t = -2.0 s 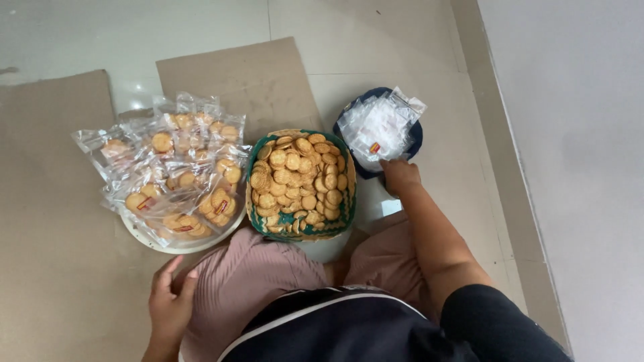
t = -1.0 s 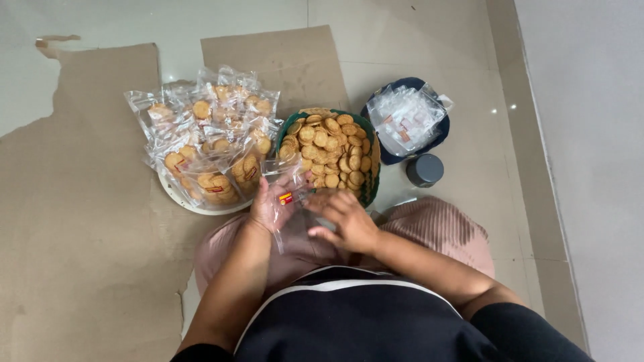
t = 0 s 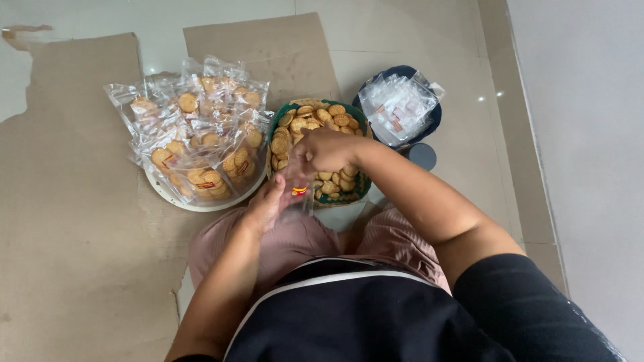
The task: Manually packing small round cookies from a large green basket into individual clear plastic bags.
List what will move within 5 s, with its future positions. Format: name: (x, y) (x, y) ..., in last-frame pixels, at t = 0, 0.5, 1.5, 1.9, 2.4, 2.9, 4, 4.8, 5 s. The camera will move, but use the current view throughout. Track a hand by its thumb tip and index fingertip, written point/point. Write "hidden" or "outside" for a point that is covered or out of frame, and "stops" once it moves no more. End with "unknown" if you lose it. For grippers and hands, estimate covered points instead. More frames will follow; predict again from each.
clear plastic bag with red and yellow label: (298, 191) (281, 181) (282, 178) (299, 188) (297, 190) (301, 195) (304, 191) (304, 175) (302, 178)
small round cookie: hidden hidden hidden (332, 131) (293, 191) (298, 195) (321, 149) (315, 164) (308, 171)
left hand: (281, 173)/(298, 164) (255, 172)/(282, 166) (255, 169)/(283, 167) (277, 173)/(307, 178) (290, 189)/(302, 188) (302, 210)/(304, 195) (302, 209)/(309, 188) (285, 181)/(284, 162) (292, 190)/(283, 162)
right hand: (306, 174)/(306, 171) (310, 124)/(311, 116) (324, 171)/(321, 166) (337, 135)/(347, 127) (312, 178)/(311, 167) (324, 182)/(311, 173) (324, 157)/(330, 140) (331, 148)/(336, 158) (331, 177)/(326, 177)

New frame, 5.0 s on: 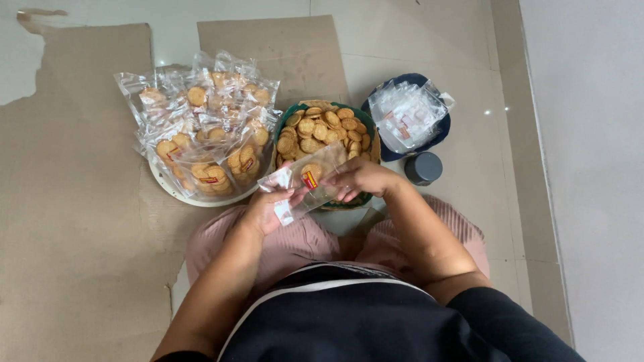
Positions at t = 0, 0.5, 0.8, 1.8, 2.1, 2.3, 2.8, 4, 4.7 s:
clear plastic bag with red and yellow label: (304, 181) (294, 170) (297, 170) (292, 168) (293, 170) (294, 170) (295, 173) (319, 205) (319, 166)
small round cookie: (311, 174) (295, 161) (296, 165) (291, 164) (293, 165) (294, 165) (298, 168) (309, 207) (301, 189)
small round cookie: hidden hidden hidden (340, 134) (337, 139) (334, 147) (317, 170) (325, 210) (304, 196)
left hand: (293, 192)/(287, 163) (284, 184)/(272, 161) (286, 179)/(286, 170) (279, 183)/(280, 172) (281, 185)/(270, 160) (281, 186)/(272, 165) (284, 183)/(275, 161) (322, 200)/(325, 192) (300, 176)/(300, 166)
right hand: (334, 182)/(328, 181) (345, 160)/(349, 158) (354, 171)/(357, 170) (343, 137)/(349, 125) (339, 140)/(348, 130) (335, 147)/(344, 137) (321, 175)/(314, 155) (328, 185)/(328, 181) (344, 138)/(346, 138)

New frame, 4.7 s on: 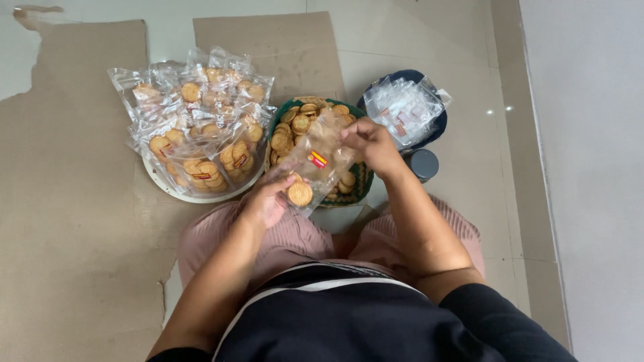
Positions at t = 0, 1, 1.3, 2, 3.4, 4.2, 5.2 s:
clear plastic bag with red and yellow label: (315, 164) (296, 158) (293, 158) (293, 162) (299, 169) (297, 169) (286, 159)
small round cookie: (297, 187) (265, 165) (262, 166) (264, 166) (270, 170) (267, 172) (252, 169)
small round cookie: (300, 194) (270, 179) (268, 180) (268, 182) (275, 187) (277, 190) (265, 185)
small round cookie: hidden hidden hidden (338, 137) (291, 174) (286, 166) (269, 161)
left hand: (296, 174)/(296, 163) (261, 164)/(269, 165) (267, 168)/(264, 164) (269, 168)/(261, 165) (278, 172)/(271, 168) (286, 181)/(278, 173) (269, 165)/(267, 166)
right hand: (341, 136)/(343, 136) (338, 179)/(342, 172) (344, 174)/(347, 169) (343, 137)/(348, 130) (315, 180)/(311, 175) (321, 184)/(309, 167) (340, 182)/(344, 180)

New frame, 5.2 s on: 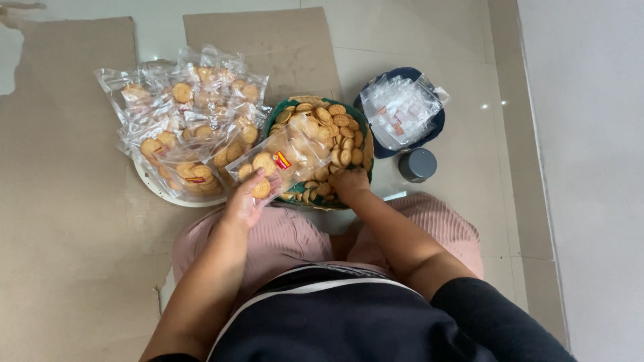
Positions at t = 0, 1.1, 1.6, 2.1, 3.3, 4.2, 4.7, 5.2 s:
clear plastic bag with red and yellow label: (281, 162) (283, 168) (286, 170) (288, 173) (291, 176) (292, 174) (298, 173) (300, 167)
small round cookie: (247, 172) (250, 177) (253, 175) (254, 174) (258, 176) (258, 176) (263, 176) (264, 169)
small round cookie: (260, 188) (261, 193) (264, 191) (265, 191) (267, 194) (267, 194) (273, 193) (274, 189)
small round cookie: (264, 164) (268, 169) (272, 169) (273, 169) (278, 171) (276, 170) (283, 169) (283, 165)
small round cookie: hidden (334, 140) (316, 162) (299, 178) (286, 186) (283, 186) (288, 185) (289, 180)
left hand: (264, 168)/(261, 169) (266, 175)/(265, 174) (270, 176)/(268, 173) (271, 177)/(268, 171) (277, 180)/(272, 174) (277, 180)/(272, 173) (281, 181)/(275, 172) (281, 177)/(277, 168)
right hand: (336, 183)/(341, 181) (337, 142)/(345, 131) (323, 154)/(323, 151) (315, 181)/(310, 170) (317, 188)/(303, 177) (336, 177)/(332, 164) unknown

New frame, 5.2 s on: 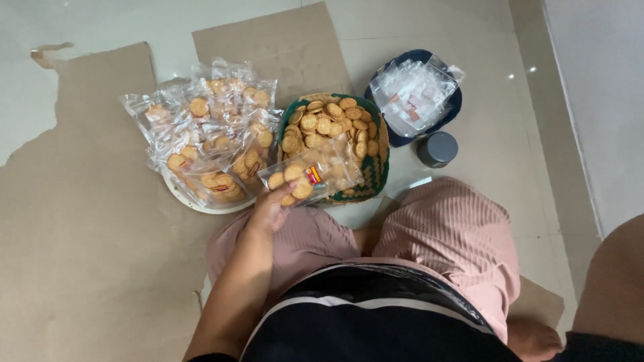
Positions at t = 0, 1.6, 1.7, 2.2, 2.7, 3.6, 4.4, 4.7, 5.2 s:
clear plastic bag with red and yellow label: (310, 174) (283, 163) (285, 162) (288, 165) (286, 166) (293, 171) (296, 176) stops
small round cookie: (276, 180) (254, 178) (255, 179) (258, 179) (256, 179) (262, 179) (266, 180) stops
small round cookie: (287, 198) (270, 193) (271, 194) (273, 193) (270, 194) (275, 196) stops
small round cookie: (294, 174) (268, 167) (270, 167) (272, 169) (271, 169) (278, 171) (283, 174) stops
small round cookie: (301, 188) (280, 179) (281, 178) (282, 180) (281, 181) (287, 186) (289, 189) stops
small round cookie: hidden hidden hidden hidden (348, 145) (339, 146) (326, 169) (325, 178) (324, 170)
left hand: (293, 186)/(288, 177) (267, 178)/(269, 172) (269, 174)/(267, 170) (273, 176)/(269, 173) (271, 175)/(268, 174) (277, 180)/(276, 177) (281, 184)/(279, 179) stops

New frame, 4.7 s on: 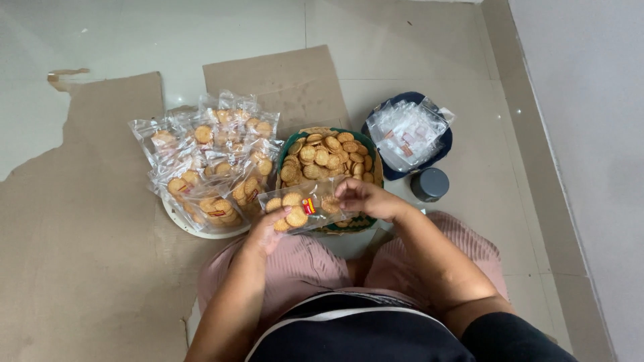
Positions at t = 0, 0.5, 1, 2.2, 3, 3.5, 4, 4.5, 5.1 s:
clear plastic bag with red and yellow label: (305, 205) (303, 202) (307, 205) (304, 204) (291, 192) (293, 193) (292, 192) (291, 191) (298, 196)
small round cookie: (292, 201) (291, 198) (294, 201) (293, 202) (275, 195) (278, 196) (276, 196) (274, 194) (282, 197)
small round cookie: (330, 204) (329, 196) (314, 201) (307, 197) (287, 188) (289, 189) (288, 190) (286, 189) (295, 193)
small round cookie: hidden hidden hidden hidden hidden hidden hidden (354, 167) (341, 173)
right hand: (338, 205)/(335, 194) (339, 208)/(330, 192) (329, 212)/(318, 194) (326, 202)/(320, 188) (351, 211)/(350, 206) (350, 212)/(345, 205) (349, 209)/(348, 204) (358, 174)/(361, 162) (346, 177)/(351, 165)

